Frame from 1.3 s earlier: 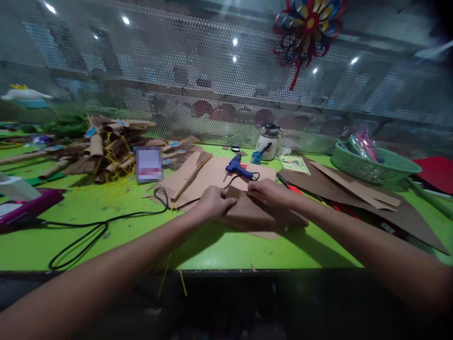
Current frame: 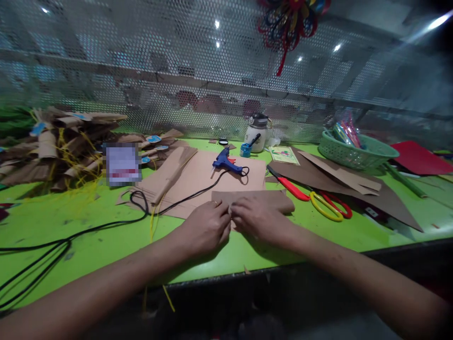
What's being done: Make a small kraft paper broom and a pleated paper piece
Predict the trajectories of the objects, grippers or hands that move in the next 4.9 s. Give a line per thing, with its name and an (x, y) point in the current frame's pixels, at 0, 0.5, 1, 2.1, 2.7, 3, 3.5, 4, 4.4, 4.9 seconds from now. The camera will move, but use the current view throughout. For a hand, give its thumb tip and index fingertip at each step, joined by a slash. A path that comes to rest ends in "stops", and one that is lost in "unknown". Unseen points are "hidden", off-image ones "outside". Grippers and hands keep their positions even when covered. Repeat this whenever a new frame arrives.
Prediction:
brown kraft paper sheet: (251, 201) (251, 203) (249, 204) (250, 202) (247, 203) (245, 202) (255, 212) (240, 222) (249, 248) (246, 250)
left hand: (232, 225)/(229, 225) (228, 230)/(229, 226) (227, 233)/(229, 227) (222, 223)/(217, 224) (234, 229)/(232, 218) (232, 223)/(231, 219) (203, 181)/(205, 188) (228, 228)/(236, 219) (230, 243)/(243, 231) (228, 254)/(236, 244)
right hand: (236, 220)/(232, 211) (251, 243)/(246, 215) (284, 236)/(282, 215) (236, 247)/(231, 219) (286, 229)/(279, 214) (270, 211)/(261, 210) (294, 206)/(284, 199) (262, 210)/(254, 194) (269, 245)/(264, 233) (271, 251)/(265, 245)

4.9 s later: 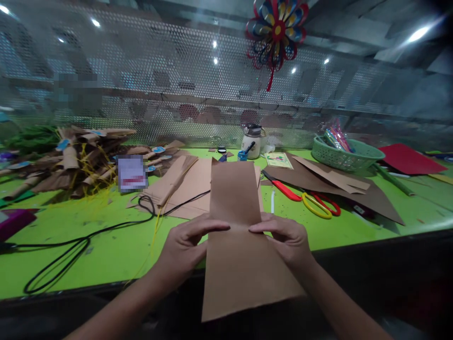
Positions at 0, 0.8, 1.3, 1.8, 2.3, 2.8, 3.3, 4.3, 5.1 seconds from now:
brown kraft paper sheet: (238, 236) (235, 200) (233, 199) (233, 202) (233, 205) stops
left hand: (222, 239)/(230, 231) (227, 219)/(215, 235) (228, 221)/(215, 236) (227, 223)/(217, 237) (227, 224)/(216, 231) (227, 224)/(215, 231) (236, 230)/(234, 223) (244, 244)/(246, 230) (242, 243)/(240, 235)
right hand: (259, 238)/(253, 232) (250, 220)/(254, 232) (250, 217)/(250, 210) (248, 219)/(248, 228) (247, 221)/(250, 232) (247, 221)/(251, 232) (248, 221)/(252, 233) (239, 217)/(248, 224) (249, 243)/(240, 228)

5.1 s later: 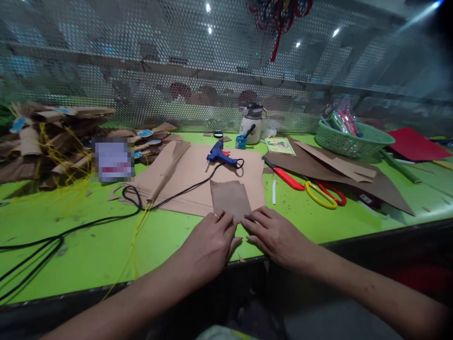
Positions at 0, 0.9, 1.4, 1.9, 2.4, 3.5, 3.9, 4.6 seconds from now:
brown kraft paper sheet: (230, 200) (229, 203) (231, 205) (233, 212) (233, 206) stops
red utility knife: (286, 177) (286, 177) (286, 177) (290, 175) (294, 174) (280, 207) (279, 215) (273, 215)
left hand: (241, 239)/(238, 230) (228, 236)/(226, 235) (224, 237)/(221, 239) (222, 233)/(219, 235) (230, 224)/(223, 227) (232, 222)/(237, 215) (234, 215)/(235, 210) (230, 209)/(241, 206)
right hand: (248, 239)/(238, 223) (240, 243)/(236, 227) (254, 235)/(249, 226) unknown

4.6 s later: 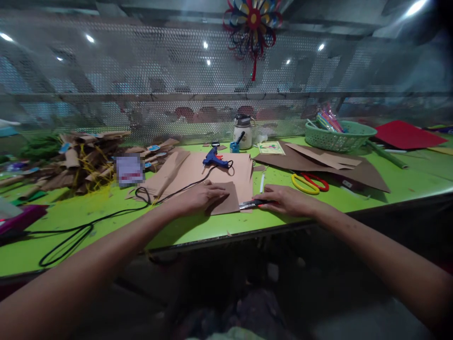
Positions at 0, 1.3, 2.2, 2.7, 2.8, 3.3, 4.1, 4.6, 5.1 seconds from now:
brown kraft paper sheet: (225, 198) (222, 199) (231, 212) (234, 221) stops
red utility knife: (258, 202) (258, 207) (270, 227) (275, 240) (273, 244) (270, 241) (265, 247) (261, 249) (256, 248)
left hand: (220, 198)/(231, 196) (220, 198)/(229, 196) (224, 213)/(232, 206) (229, 218)/(236, 213) (226, 221)/(234, 217) stops
right hand: (263, 207)/(252, 200) (259, 214)/(249, 208) (275, 232)/(264, 221) (284, 247)/(270, 233) (281, 253)/(268, 237) (278, 252)/(266, 238) (273, 255)/(261, 239) (270, 257)/(257, 242) (264, 257)/(252, 243)

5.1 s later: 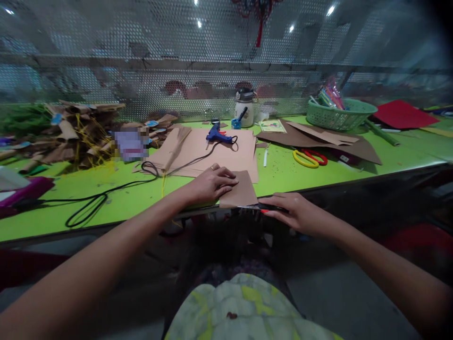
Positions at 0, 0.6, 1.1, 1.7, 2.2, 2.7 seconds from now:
red utility knife: (263, 207) (257, 209) (256, 211) (257, 212) (263, 227) (282, 138)
left hand: (233, 189)/(240, 185) (232, 189)/(239, 186) (232, 189)/(240, 185) (233, 189)/(240, 184) (233, 188)/(240, 184) (231, 187)/(236, 176)
right hand: (270, 215)/(259, 205) (263, 217)/(254, 208) (263, 217)/(254, 209) (265, 220)/(255, 212) (275, 236)/(259, 222) (281, 138)/(282, 131)

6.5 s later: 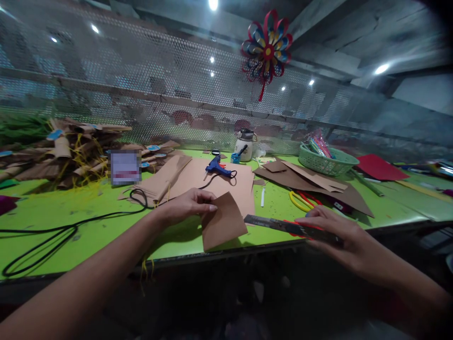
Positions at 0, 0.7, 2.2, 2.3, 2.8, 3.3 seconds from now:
brown kraft paper sheet: (223, 222) (234, 237) (237, 240) (237, 240) (232, 241) (233, 240)
red utility knife: (297, 230) (286, 248) (284, 256) (284, 257) (277, 253) (279, 253)
left hand: (218, 211)/(216, 213) (235, 223)/(245, 216) (235, 242)/(246, 235) (236, 243)/(246, 235) (230, 232)/(239, 229) (227, 240)/(238, 233)
right hand: (313, 242)/(297, 226) (300, 254)/(285, 243) (299, 265)/(281, 252) (304, 266)/(284, 253) (295, 261)/(276, 249) (293, 261)/(276, 249)

